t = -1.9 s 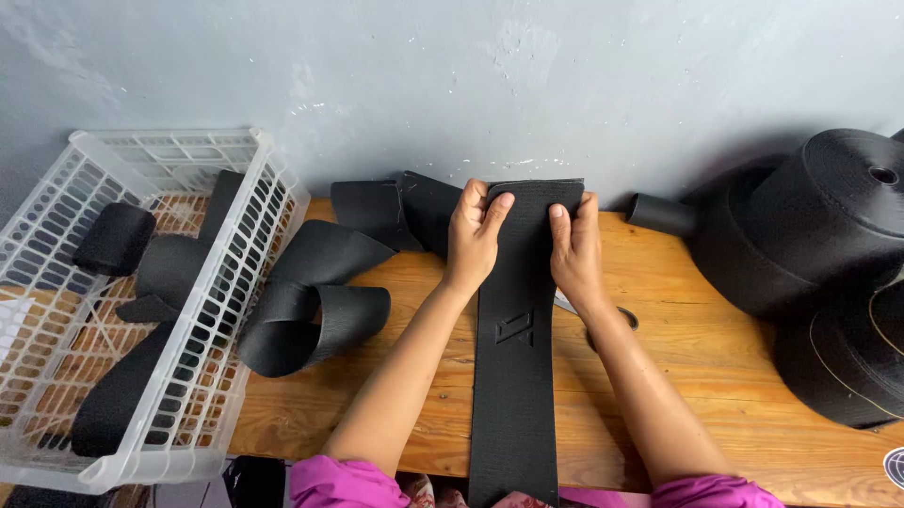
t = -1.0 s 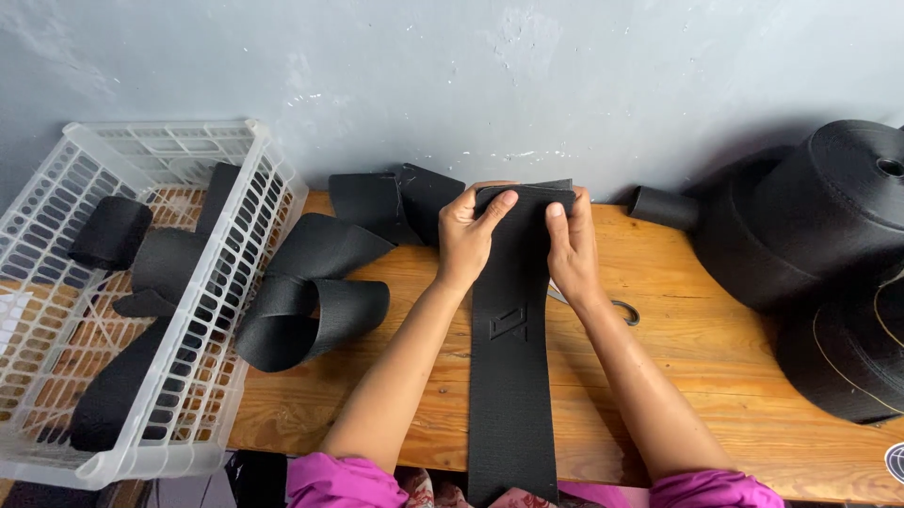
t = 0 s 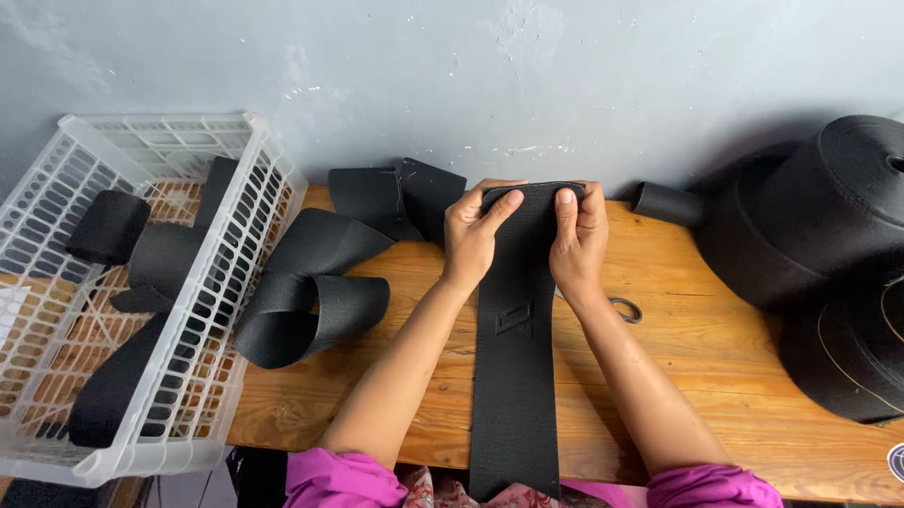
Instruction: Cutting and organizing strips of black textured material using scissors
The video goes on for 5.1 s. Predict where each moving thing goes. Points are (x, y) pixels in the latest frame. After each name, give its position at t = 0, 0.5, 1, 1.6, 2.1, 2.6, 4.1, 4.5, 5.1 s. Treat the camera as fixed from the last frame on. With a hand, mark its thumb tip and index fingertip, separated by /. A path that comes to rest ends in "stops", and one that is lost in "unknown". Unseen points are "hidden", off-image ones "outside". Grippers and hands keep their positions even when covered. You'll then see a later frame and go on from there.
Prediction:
left hand: (519, 189)/(525, 186) (512, 189)/(524, 175) (509, 188)/(522, 184) (517, 190)/(525, 186) (538, 198)/(539, 187) (541, 198)/(540, 189) (529, 200)/(529, 183) (535, 194)/(535, 183) (527, 195)/(527, 189)
right hand: (571, 190)/(561, 199) (571, 191)/(559, 200) (569, 191)/(553, 200) (571, 190)/(555, 199) (567, 190)/(553, 195) (562, 192)/(553, 198) (558, 191)/(560, 184) (553, 194)/(555, 186) (601, 298)/(604, 291)

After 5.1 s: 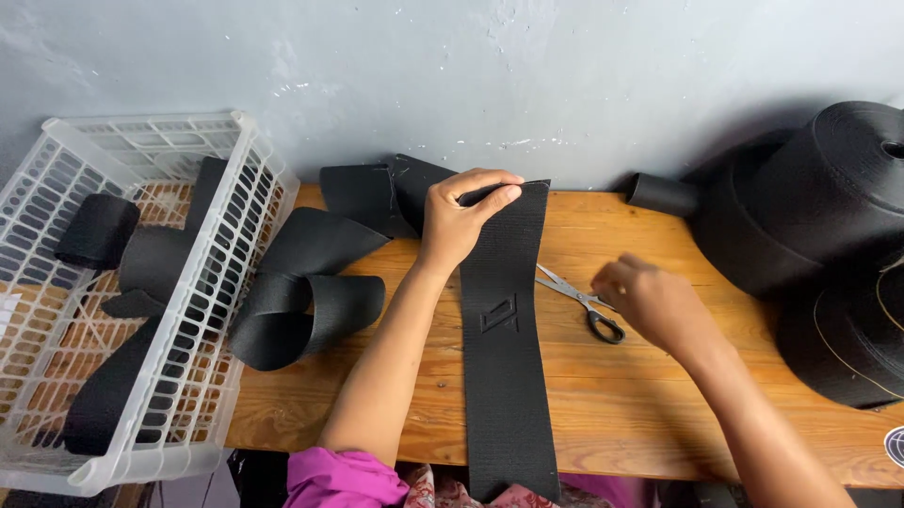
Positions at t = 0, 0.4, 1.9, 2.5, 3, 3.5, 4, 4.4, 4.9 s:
black-handled scissors: (583, 299) (583, 299) (583, 299) (583, 299) (583, 299) (594, 289) (607, 231) (573, 218) (568, 207)
right hand: (597, 290)/(600, 283) (556, 226)/(572, 182) (533, 193)/(537, 194) (532, 197)/(541, 186) (617, 337)/(624, 318) (617, 320)/(624, 301) (599, 272)/(600, 250) (572, 271)/(581, 237) (560, 263)/(571, 232)

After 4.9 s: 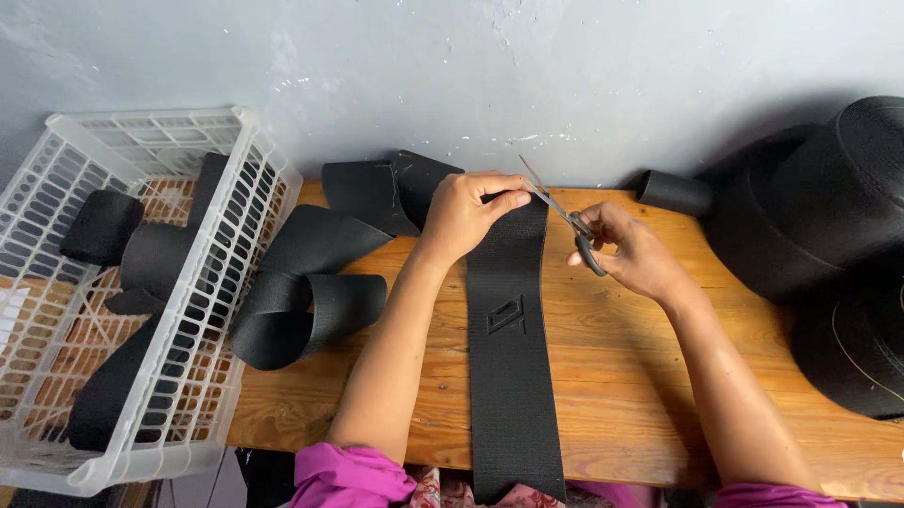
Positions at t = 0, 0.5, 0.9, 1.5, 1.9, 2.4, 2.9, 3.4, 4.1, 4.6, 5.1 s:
black-handled scissors: (571, 222) (572, 221) (572, 220) (571, 223) (573, 223) (577, 225) (614, 172) (619, 181) (635, 184) (549, 190) (612, 161)
left hand: (530, 192)/(532, 184) (533, 193)/(538, 188) (534, 193)/(539, 187) (536, 197)/(539, 191) (538, 197)/(543, 194) (538, 197)/(544, 197) (544, 205)/(553, 200) (533, 209)/(521, 155) (508, 195)/(504, 188) (533, 201)/(525, 192) (559, 260)/(524, 185)
right hand: (566, 265)/(577, 233) (564, 261)/(581, 226) (562, 260)/(581, 228) (560, 260)/(583, 233) (565, 260)/(590, 236) (573, 263)/(600, 237) (562, 218)/(590, 186) (563, 196)/(604, 182) (584, 207)/(622, 188) (554, 209)/(566, 173) (573, 188)/(608, 156)

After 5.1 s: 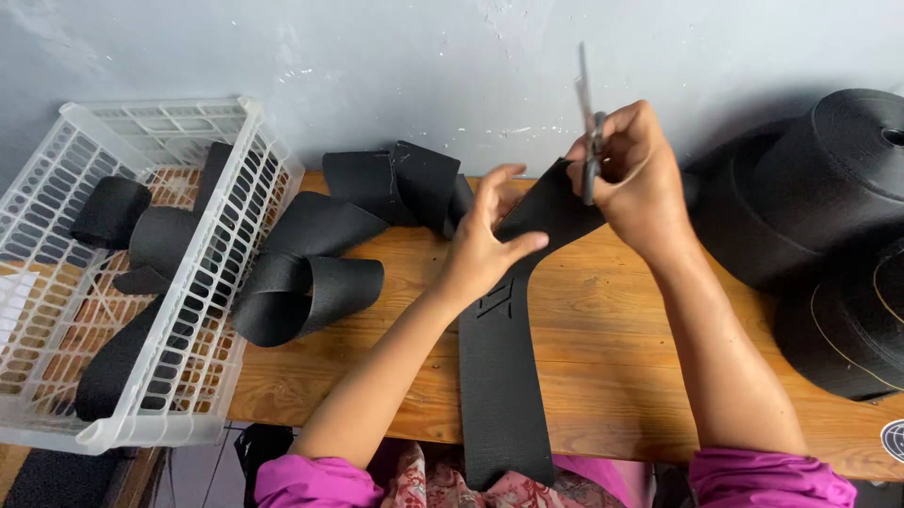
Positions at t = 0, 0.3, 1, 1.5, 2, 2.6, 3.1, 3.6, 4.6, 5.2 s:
black textured strip with logo cutout: (497, 308) (526, 296) (498, 171) (437, 208) (431, 232) (425, 231) (416, 240) (417, 239) (442, 231) (439, 229)
black-handled scissors: (590, 130) (701, 90) (816, 109) (628, 252) (595, 272) (593, 284) (581, 291) (577, 282) (584, 296) (583, 299)
left hand: (549, 239)/(517, 168) (504, 348)/(502, 297) (413, 171)/(407, 157) (397, 159)/(406, 151) (510, 299)/(476, 336) (526, 310)/(512, 308) (513, 326)/(499, 317) (516, 327)/(500, 311) (512, 324)/(506, 317) (511, 325)/(503, 319)
right hand: (563, 170)/(596, 139) (653, 135)/(706, 110) (742, 137)/(811, 123) (593, 281)/(615, 267) (565, 294)/(588, 284) (561, 313)/(576, 306) (552, 324)/(566, 313) (553, 320)/(571, 300) (558, 332)/(578, 307) (560, 337)/(574, 308)

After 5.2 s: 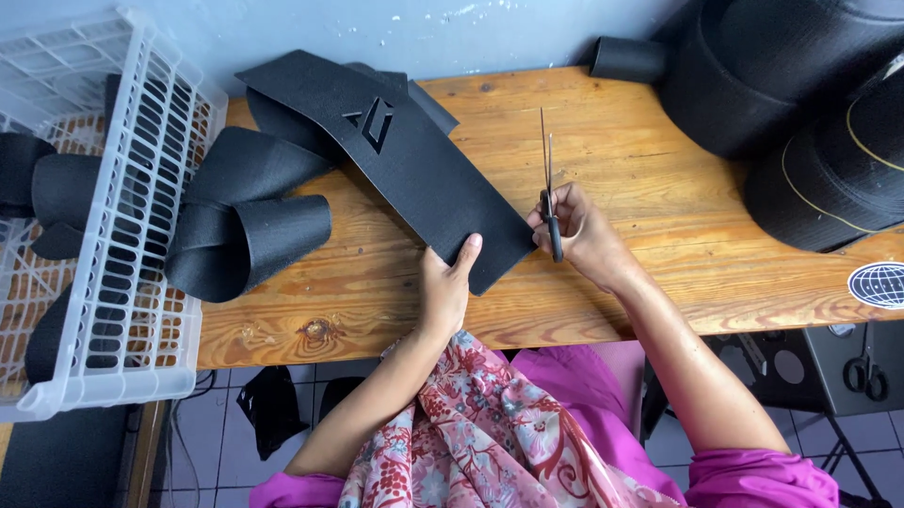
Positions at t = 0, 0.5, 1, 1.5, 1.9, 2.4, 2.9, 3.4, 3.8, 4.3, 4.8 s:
black-handled scissors: (549, 195) (539, 202) (541, 203) (533, 213) (536, 217) (541, 222) (537, 224) (540, 219) (543, 216) (536, 221) (530, 227)
left hand: (476, 231)/(468, 228) (476, 236)/(468, 232) (476, 237)/(468, 234) (495, 243)/(486, 246) (510, 260)/(506, 274) (499, 252)/(494, 260) (499, 264)/(496, 277) (499, 264)/(492, 271) (496, 258)/(485, 255) (495, 265)/(490, 273) (490, 259)/(482, 257)
right hand: (530, 237)/(542, 206) (524, 245)/(539, 213) (524, 246)/(539, 214) (517, 251)/(533, 221) (520, 255)/(536, 225) (523, 258)/(542, 230) (521, 258)/(539, 231) (525, 258)/(540, 228) (525, 255)/(541, 225) (523, 258)/(538, 227) (517, 261)/(532, 227)

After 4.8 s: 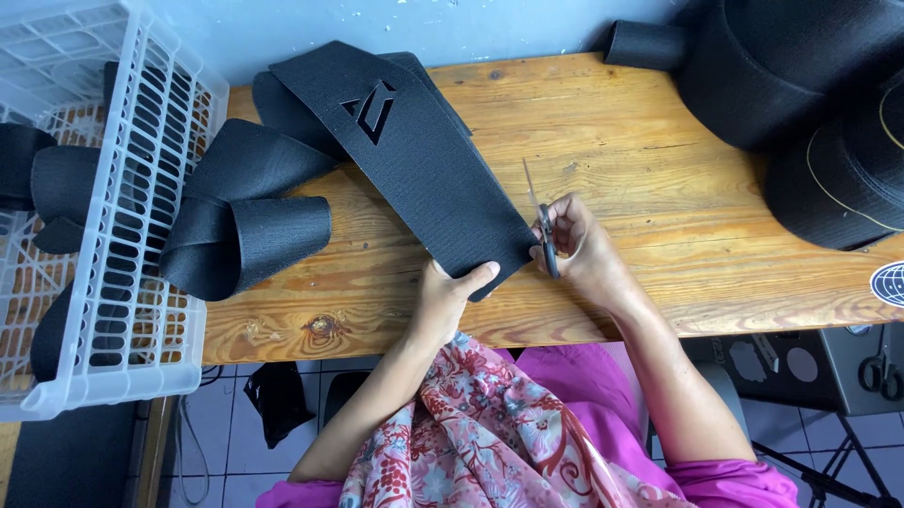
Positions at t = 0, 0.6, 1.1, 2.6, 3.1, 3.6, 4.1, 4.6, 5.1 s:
black textured strip with logo cutout: (384, 124) (377, 127) (376, 128) (387, 149) stops
black-handled scissors: (541, 220) (552, 216) (582, 219) (592, 232) (622, 213) (621, 212) (618, 211) (603, 263) (595, 263)
left hand: (500, 253)/(492, 251) (507, 242)/(493, 247) (506, 250)/(490, 240) (563, 227)/(556, 221) (558, 227)/(562, 220) (557, 227)/(556, 221) (550, 226)/(554, 220) (555, 223)/(558, 216) (560, 225)/(564, 215)
right hand: (527, 255)/(543, 220) (528, 257)/(546, 226) (540, 252)/(563, 231) (564, 236)/(594, 221) (565, 236)/(591, 218) (564, 236)/(588, 216) (562, 239)/(585, 216) (592, 302)/(602, 277) (588, 305)/(600, 288)

